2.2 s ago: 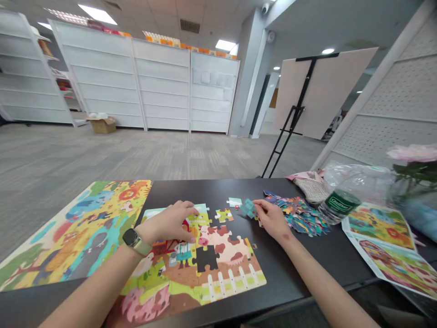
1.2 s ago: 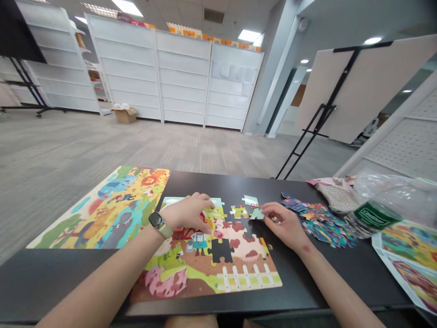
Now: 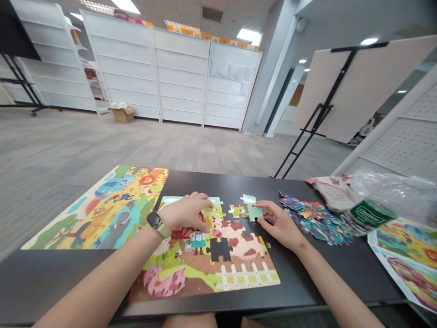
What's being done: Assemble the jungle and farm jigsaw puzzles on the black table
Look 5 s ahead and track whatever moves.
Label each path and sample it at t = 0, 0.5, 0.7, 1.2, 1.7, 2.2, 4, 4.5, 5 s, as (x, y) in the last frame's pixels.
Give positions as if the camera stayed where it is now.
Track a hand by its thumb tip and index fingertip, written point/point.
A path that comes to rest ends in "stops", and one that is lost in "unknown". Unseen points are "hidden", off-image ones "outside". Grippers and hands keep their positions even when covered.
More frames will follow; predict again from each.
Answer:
pale blue-green puzzle piece: (255, 212) (255, 216) (263, 220) stops
left hand: (208, 231)/(214, 209) (208, 232)/(214, 209) (208, 230)/(213, 210) (177, 161)/(179, 167) (182, 218)/(184, 199) (204, 266)/(205, 232) outside unknown
right hand: (260, 218)/(256, 208) (262, 218)/(257, 211) (269, 216)/(267, 217) (289, 199)/(279, 200) (268, 220)/(265, 224) (281, 262)/(275, 259) (249, 205)/(245, 197) (245, 215)/(237, 206) (242, 214)/(235, 209)

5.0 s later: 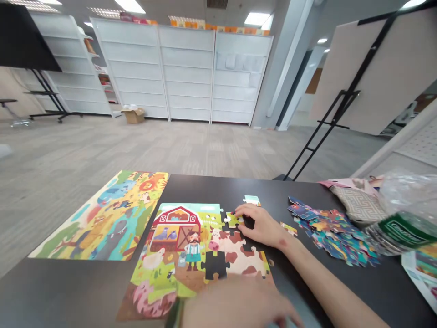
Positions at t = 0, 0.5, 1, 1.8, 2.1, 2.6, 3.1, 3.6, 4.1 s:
pale blue-green puzzle piece: (269, 235) (269, 235) (269, 235) (269, 235) (269, 235) (263, 226) (233, 216) (225, 207) (226, 210)
yellow-green puzzle piece: (233, 220) (237, 223) (250, 219) (264, 233) stops
left hand: (275, 307)/(288, 305) (214, 211)/(220, 211) (214, 212)/(220, 214) (214, 211)/(221, 206) (214, 209)/(221, 204) (213, 204)/(218, 199) (228, 212)/(226, 210) (224, 208)/(222, 201) (206, 202)/(216, 198)
right hand: (242, 224)/(235, 218) (244, 228)/(238, 219) (253, 222)/(248, 213) (263, 206)/(256, 199) (278, 214)/(272, 208) (267, 230)/(254, 212) (237, 216)/(234, 202) (246, 216)/(239, 200) (235, 215)/(226, 212)

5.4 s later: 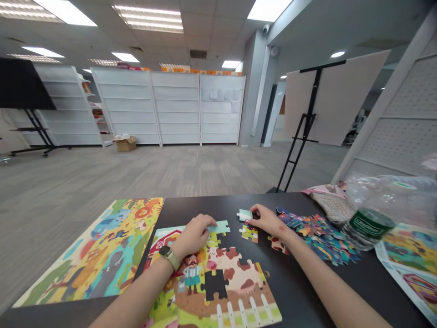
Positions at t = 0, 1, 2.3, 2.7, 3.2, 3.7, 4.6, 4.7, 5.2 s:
yellow-green puzzle piece: (249, 233) (253, 232) (241, 237) stops
sky corner puzzle piece: (244, 215) (235, 225) stops
cow-patterned puzzle piece: (279, 244) (279, 244) hidden (278, 252) (289, 268) (292, 271) (296, 281) stops
green puzzle piece: hidden hidden hidden hidden hidden outside (165, 299) stops
left hand: (204, 232)/(216, 228) (221, 236)/(227, 228) (222, 240)/(237, 237) (197, 202)/(201, 195) outside/(171, 308) outside (163, 317)/(169, 301) (164, 320)/(171, 302) (148, 265)/(153, 244)
right hand: (248, 220)/(250, 213) (257, 237)/(253, 226) (249, 220)/(249, 225) (288, 265)/(281, 258) (292, 278)/(290, 258) (293, 278)/(288, 261) (287, 286)/(292, 267) stops

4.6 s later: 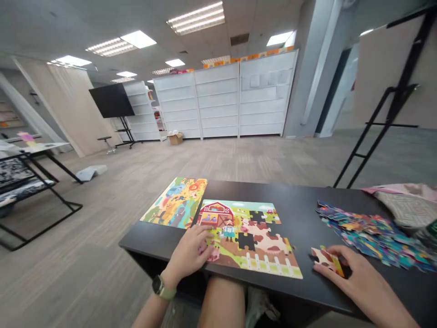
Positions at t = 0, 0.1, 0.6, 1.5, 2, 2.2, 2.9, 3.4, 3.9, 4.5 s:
cow-patterned puzzle piece: (326, 261) (326, 260) (327, 261) hidden hidden hidden (306, 232) (306, 232) (306, 232) (329, 263)
green and brown puzzle piece: hidden hidden hidden (252, 241) (252, 243) (253, 232) (247, 236) (245, 241) (243, 242) (242, 238)
left hand: (212, 246)/(215, 240) (213, 247)/(216, 240) (202, 216)/(204, 205) (253, 233)/(255, 234) (250, 236)/(253, 238) (251, 225)/(257, 227) (245, 207)/(243, 209) (246, 228)/(248, 224) (245, 243)/(248, 229) (192, 229)/(199, 220)
right hand: (316, 263)/(327, 254) (317, 263)/(326, 254) (318, 263)/(325, 253) (277, 210)/(275, 207) (275, 204)/(273, 206) (273, 204)/(272, 207) (251, 235)/(249, 232) (250, 240)/(250, 238) (254, 247)/(252, 241) (343, 283)/(332, 270)

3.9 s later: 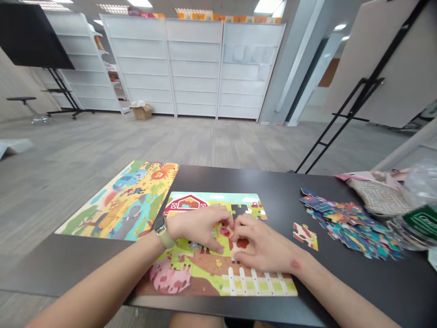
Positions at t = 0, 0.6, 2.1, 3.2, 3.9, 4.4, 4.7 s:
cow-patterned puzzle piece: (305, 236) (314, 261) (274, 216) (265, 220) (262, 221) (260, 222) hidden
green puzzle piece: (180, 259) hidden (238, 212) (247, 213) (244, 212) (244, 212) hidden
left hand: (226, 255)/(231, 233) (146, 244)/(159, 227) (241, 227)/(244, 212) (239, 214)/(247, 217) (233, 211)/(250, 216) (228, 211)/(248, 215) (225, 198)/(235, 195)
right hand: (237, 257)/(235, 250) (328, 282)/(314, 265) (272, 213)/(267, 207) (261, 221)/(260, 220) (262, 234)/(262, 233) (261, 228)/(258, 220) (245, 239)/(239, 205)

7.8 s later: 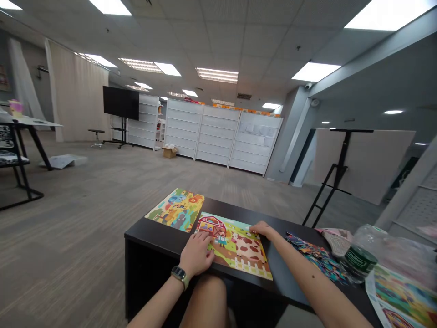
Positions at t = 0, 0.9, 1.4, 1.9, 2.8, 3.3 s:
left hand: (212, 251)/(214, 242) (212, 250)/(215, 242) (212, 250)/(214, 242) (212, 250)/(214, 242) (201, 235)/(200, 244) (217, 249)/(221, 246)
right hand: (250, 228)/(253, 228) (250, 227)/(253, 228) (250, 227)/(253, 228) (248, 224)/(251, 224) (265, 249)/(262, 243) (266, 264)/(262, 255)

